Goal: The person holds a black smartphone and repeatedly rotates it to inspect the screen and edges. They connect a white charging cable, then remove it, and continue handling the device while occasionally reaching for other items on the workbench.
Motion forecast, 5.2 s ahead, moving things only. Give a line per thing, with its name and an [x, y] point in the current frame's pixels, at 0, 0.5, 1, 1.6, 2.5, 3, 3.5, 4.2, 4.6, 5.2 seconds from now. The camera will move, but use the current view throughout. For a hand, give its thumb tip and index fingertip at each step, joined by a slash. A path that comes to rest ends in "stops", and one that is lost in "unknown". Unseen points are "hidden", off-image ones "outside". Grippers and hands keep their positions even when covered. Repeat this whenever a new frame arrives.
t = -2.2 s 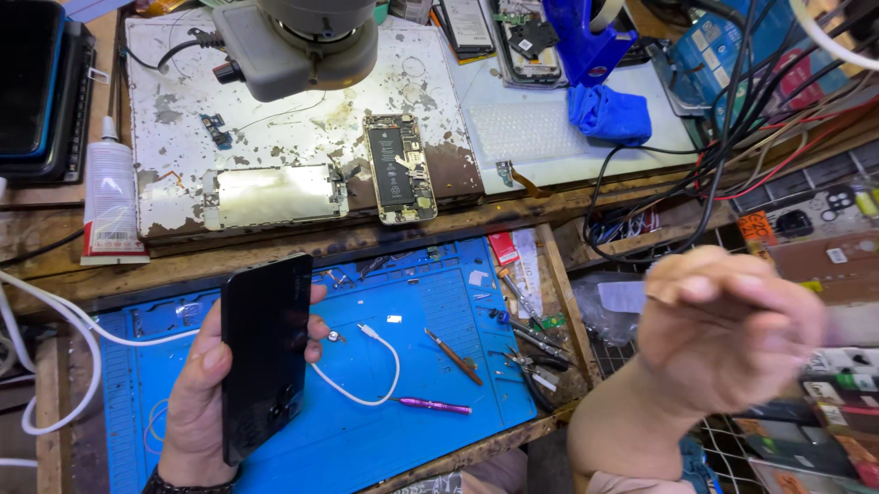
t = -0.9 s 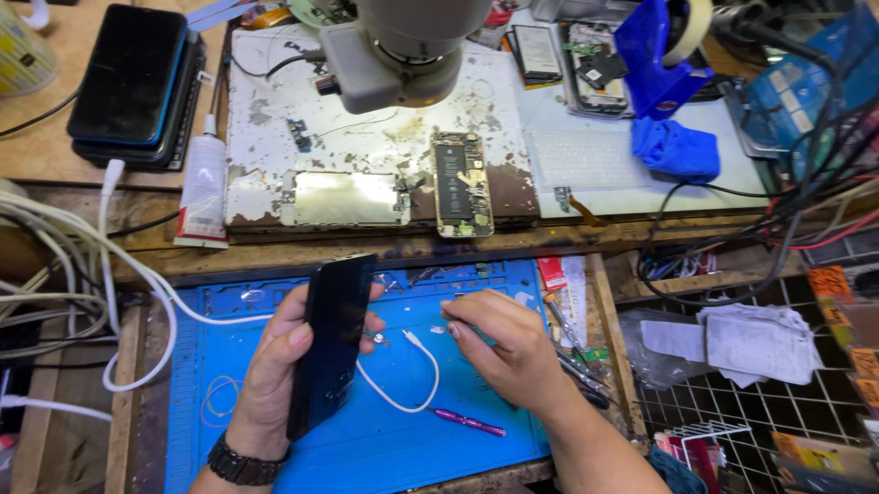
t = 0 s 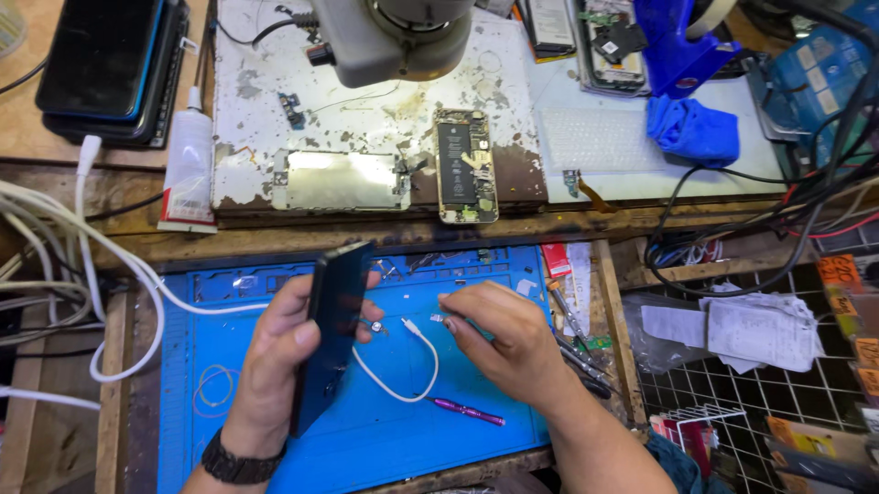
black smartphone: [331, 336] [362, 318] [369, 308] [377, 317] [335, 313] [326, 326] [323, 330] [337, 323] [363, 354] [372, 383]
left hand: [316, 330]/[346, 278] [389, 360]/[372, 290] [398, 339]/[383, 279] [402, 355]/[391, 289] [374, 340]/[347, 281] [376, 346]/[356, 294] [373, 345]/[355, 296] [377, 343]/[363, 292] [388, 373]/[376, 306] [364, 361]/[409, 327]
right hand: [454, 320]/[450, 299] [614, 105]/[609, 97] [728, 18]/[724, 30] [739, 52]/[737, 57] [547, 250]/[546, 258] [412, 333]/[409, 333] [409, 321]/[411, 323] [402, 319]/[414, 325] [417, 328]/[419, 329] [419, 320]/[431, 293]

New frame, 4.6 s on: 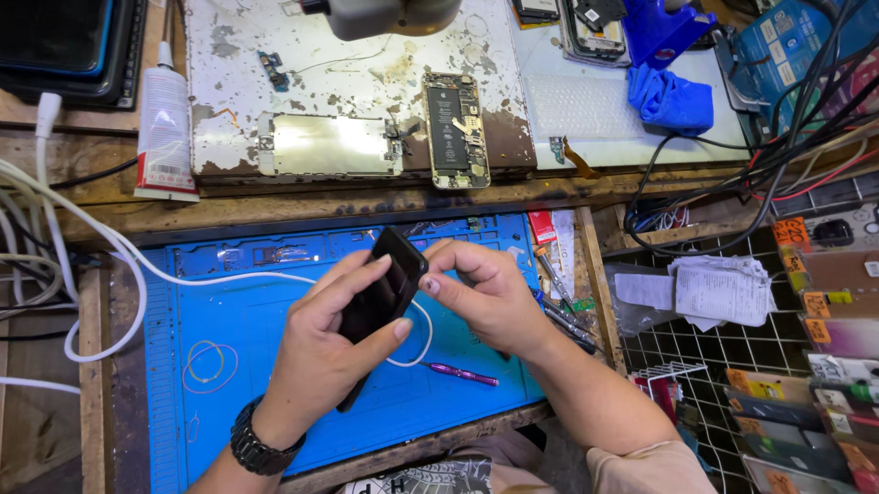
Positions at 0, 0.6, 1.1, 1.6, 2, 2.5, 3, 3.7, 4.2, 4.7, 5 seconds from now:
black smartphone: [376, 310] [388, 338] [389, 341] [399, 329] [377, 290] [386, 287] [430, 256] [384, 240] [386, 239] [361, 235] [354, 233]
left hand: [402, 328]/[387, 263] [382, 314]/[418, 284] [384, 302]/[432, 287] [419, 326]/[416, 270] [412, 308]/[391, 252] [419, 316]/[399, 253] [439, 309]/[420, 257] [357, 285]/[374, 251] [351, 274]/[381, 245] [352, 278]/[353, 239] [372, 294]/[331, 244]
right hand: [428, 284]/[429, 286] [432, 274]/[442, 247] [433, 268]/[413, 258] [460, 269]/[436, 235] [426, 278]/[419, 270] [423, 270]/[420, 242] [471, 259]/[477, 196] outside/[712, 2] [731, 1]/[726, 13] [714, 16]/[707, 28] [444, 268]/[439, 269]

